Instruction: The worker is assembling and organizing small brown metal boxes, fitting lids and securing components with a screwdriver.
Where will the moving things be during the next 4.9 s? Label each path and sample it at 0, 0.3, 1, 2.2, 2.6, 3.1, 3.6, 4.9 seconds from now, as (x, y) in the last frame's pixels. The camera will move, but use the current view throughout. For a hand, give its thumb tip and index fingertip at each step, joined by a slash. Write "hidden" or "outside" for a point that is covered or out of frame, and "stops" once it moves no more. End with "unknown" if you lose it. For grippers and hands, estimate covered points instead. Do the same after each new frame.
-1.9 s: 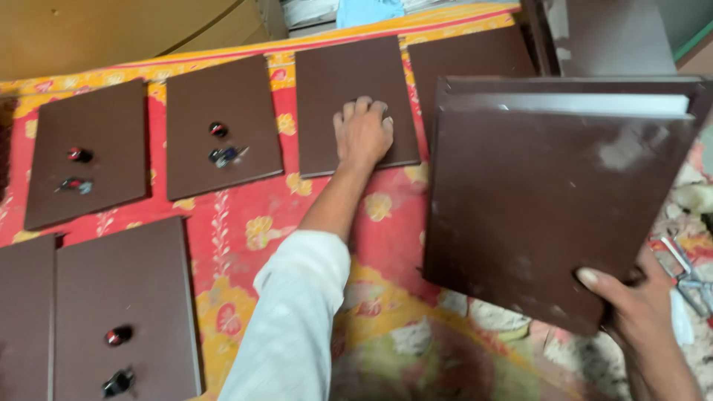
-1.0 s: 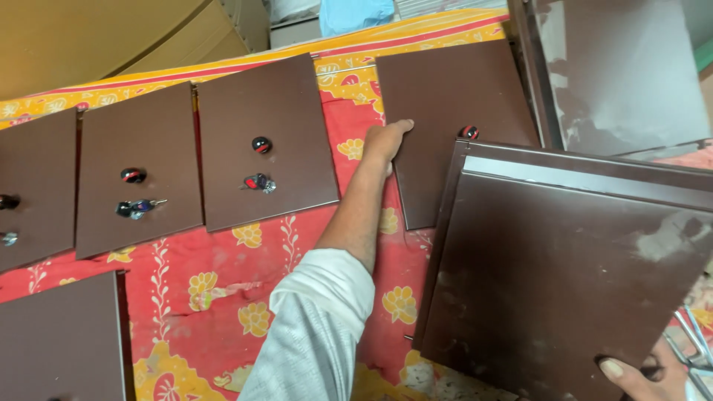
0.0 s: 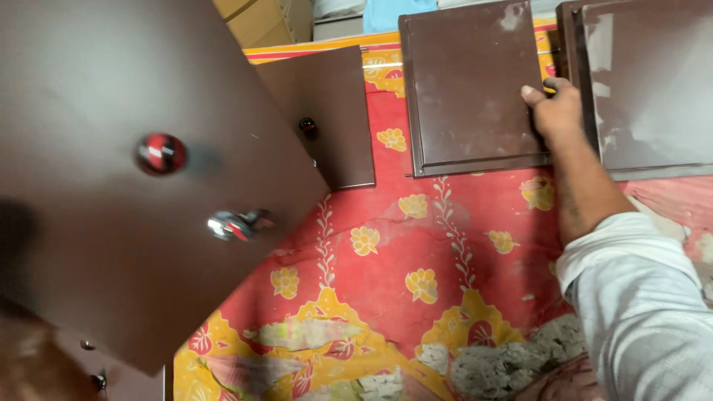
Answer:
brown metal box with a dusty corner patch: (474, 89) (504, 94) stops
brown metal door with knob and red key: (286, 150) (305, 217) (341, 309) (367, 269) stops
dusty brown metal box cover: hidden hidden hidden hidden hidden outside outside (42, 98)
brown metal box cover: hidden hidden hidden hidden hidden outside outside (14, 139)
right hand: (524, 90)/(542, 79) (437, 189)/(423, 158) (386, 377)/(389, 356) outside (106, 302)/(113, 297) (14, 156)/(28, 168) outside (94, 152)/(61, 116)

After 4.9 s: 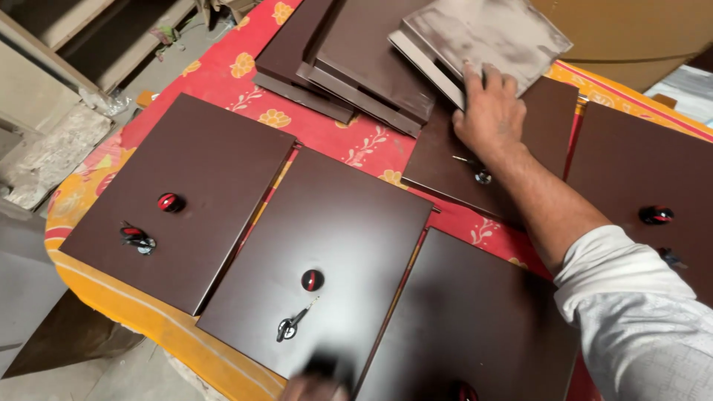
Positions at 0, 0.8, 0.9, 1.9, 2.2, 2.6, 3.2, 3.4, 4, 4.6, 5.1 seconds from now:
dusty brown metal box cover: (481, 39) (509, 72) (552, 122) outside outside outside outside outside hidden outside outside
brown metal box cover: (423, 65) (414, 109) (443, 154) outside outside outside outside outside stops
left hand: (354, 359)/(350, 350) (446, 107)/(459, 100) (473, 161)/(496, 145) outside outside outside outside outside unknown
right hand: (461, 120)/(474, 66) (602, 116)/(567, 110) (658, 156)/(624, 128) outside outside outside outside unknown

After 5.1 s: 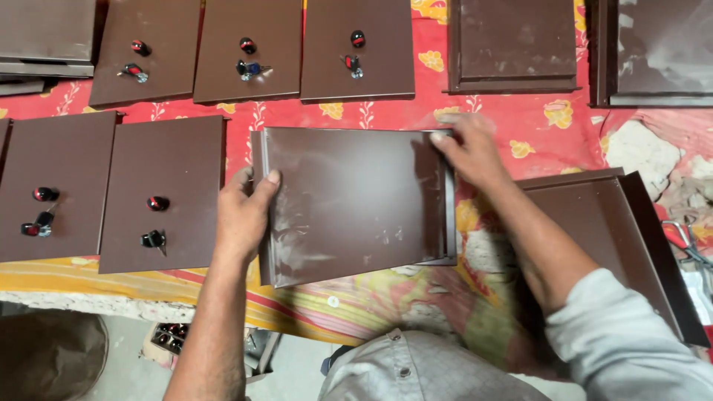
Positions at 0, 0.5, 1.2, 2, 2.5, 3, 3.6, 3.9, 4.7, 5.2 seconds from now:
brown metal door with knob and red key: (449, 239) (449, 239) (335, 213) (328, 161) (361, 118) (520, 146) outside outside hidden hidden
brown metal door with knob and red key: (359, 45) (359, 45) (359, 45) (359, 45) (359, 45) (354, 43) outside (125, 3) (124, 128) (77, 159)
dusty brown metal box cover: (354, 203) (356, 205) (383, 211) (397, 180) (408, 145) (525, 150) outside (395, 23) (379, 24) (379, 24)
left hand: (275, 175)/(268, 169) (277, 180)/(268, 178) (302, 161)/(279, 148) (315, 146)/(304, 153) (336, 125)/(301, 88) (361, 38)/(341, 30) outside outside (136, 182)/(119, 178) (125, 216)/(104, 214)
right hand: (437, 144)/(443, 134) (426, 158)/(441, 142) (436, 219)/(460, 188) (389, 224)/(423, 199) (442, 209)/(435, 187) (598, 174)/(589, 152) outside outside (294, 29)/(300, 29) (261, 51)/(265, 47)

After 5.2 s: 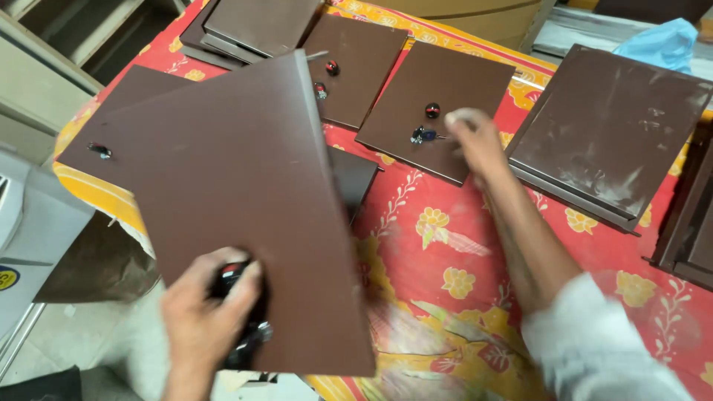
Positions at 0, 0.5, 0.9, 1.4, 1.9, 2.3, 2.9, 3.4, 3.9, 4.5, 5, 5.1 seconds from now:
brown metal door with knob and red key: (245, 212) (509, 269) (486, 352) (451, 351) (451, 351) (451, 351) (451, 351) (451, 351) (490, 365) (513, 364) (556, 359) (601, 328)
brown metal box cover: outside outside outside outside (459, 296) (498, 348) (503, 347) (482, 343) (490, 344) (504, 344) (546, 324) (579, 276)
left hand: (255, 272)/(238, 260) (404, 337)/(409, 300) (370, 331)/(370, 303) (442, 347)/(435, 289) (314, 171)/(307, 166) (417, 232)/(407, 219) (442, 279)/(432, 252) (413, 256)/(400, 238) (422, 260)/(405, 244) (429, 202)/(402, 178) (463, 242)/(450, 225) (444, 240)/(435, 223)
right hand: (455, 126)/(459, 120) (561, 334)/(586, 320) outside outside (706, 277)/outside (606, 339)/(617, 329) (604, 292)/(599, 284) (586, 311)/(601, 300) (576, 331)/(631, 307) (560, 385)/(611, 359) outside (692, 380)/outside

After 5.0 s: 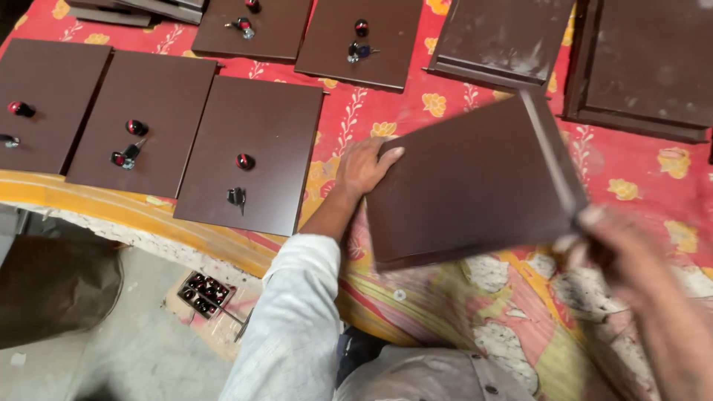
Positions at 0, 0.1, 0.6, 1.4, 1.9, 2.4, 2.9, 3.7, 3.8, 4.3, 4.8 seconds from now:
brown metal door with knob and red key: (474, 184) (488, 131) (527, 159) outside outside hidden hidden hidden hidden hidden hidden
brown metal door with knob and blue key: (359, 39) (359, 39) (389, 14) outside outside (492, 87) (494, 194) (478, 200) (475, 202) (466, 206) (466, 206)
brown metal box cover: (474, 184) (485, 130) (538, 171) outside outside outside stops
brown metal box cover: outside outside outside outside outside outside outside outside outside outside (484, 75)
left hand: (399, 148)/(387, 141) (383, 151)/(373, 143) (394, 47)/(375, 42) outside outside (390, 140)/(387, 124) (182, 60)/(186, 70) outside outside (183, 27)/(186, 29) (357, 62)/(353, 62)
right hand: (586, 223)/(571, 224) (569, 173)/(587, 131) (515, 249)/(545, 230) (455, 30)/(482, 28) (416, 20)/outside (538, 147)/(537, 126) (446, 223)/(453, 207) (242, 18)/(246, 23) outside outside (661, 36)/(700, 18)

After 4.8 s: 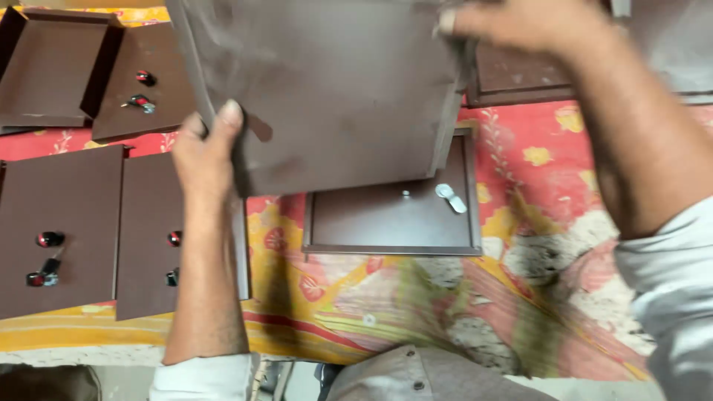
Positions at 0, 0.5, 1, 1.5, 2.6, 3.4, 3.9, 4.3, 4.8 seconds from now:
brown metal door with knob and blue key: (392, 209) (411, 213) (438, 228) (463, 215) (444, 188) (447, 159) (590, 169) (547, 125) (545, 140)
brown metal box cover: (323, 89) (337, 119) (408, 153) (416, 163) (356, 199) (284, 314) (336, 256) (330, 243) (330, 243)
left hand: (231, 108)/(234, 109) (221, 168)/(236, 180) (300, 167)/(298, 177) (332, 171)/(320, 188) (267, 196)/(275, 206) (179, 318)/(184, 332) (270, 204)/(243, 196) (571, 203)/(531, 154) (574, 243)/(543, 229)
right hand: (448, 29)/(471, 12) (457, 195)/(469, 162) (498, 139)/(481, 143) (449, 124)/(444, 127) (472, 138)/(465, 134) (514, 154)/(516, 146) (673, 166)/(683, 154) (588, 150)/(582, 142) (603, 147)/(577, 149)

